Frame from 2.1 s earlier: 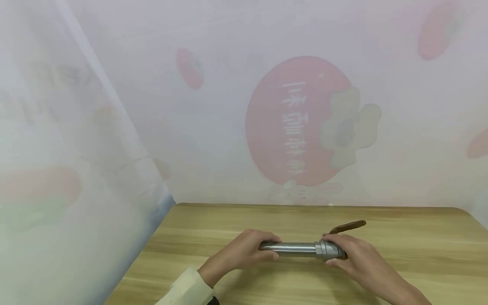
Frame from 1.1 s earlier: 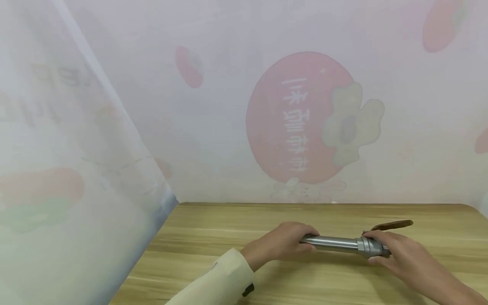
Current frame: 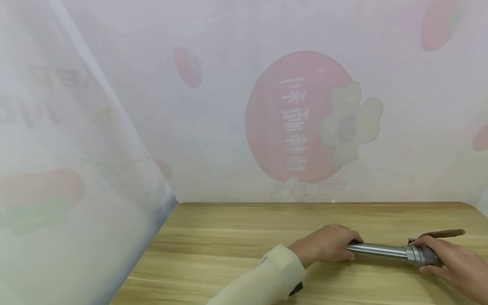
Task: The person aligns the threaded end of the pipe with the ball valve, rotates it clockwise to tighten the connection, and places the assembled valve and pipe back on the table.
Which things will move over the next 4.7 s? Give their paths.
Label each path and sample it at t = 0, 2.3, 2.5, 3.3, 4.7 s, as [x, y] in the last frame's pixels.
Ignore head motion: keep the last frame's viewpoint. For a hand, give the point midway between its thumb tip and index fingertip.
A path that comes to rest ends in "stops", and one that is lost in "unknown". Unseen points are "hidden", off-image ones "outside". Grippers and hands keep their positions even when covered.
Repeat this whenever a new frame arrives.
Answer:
steel pipe: [377, 251] [388, 265] [388, 265] [386, 265] [360, 263]
metal ball valve with brown lever: [423, 255] hidden hidden hidden [445, 273]
left hand: [349, 249] [357, 264] [357, 263] [350, 259] [281, 240]

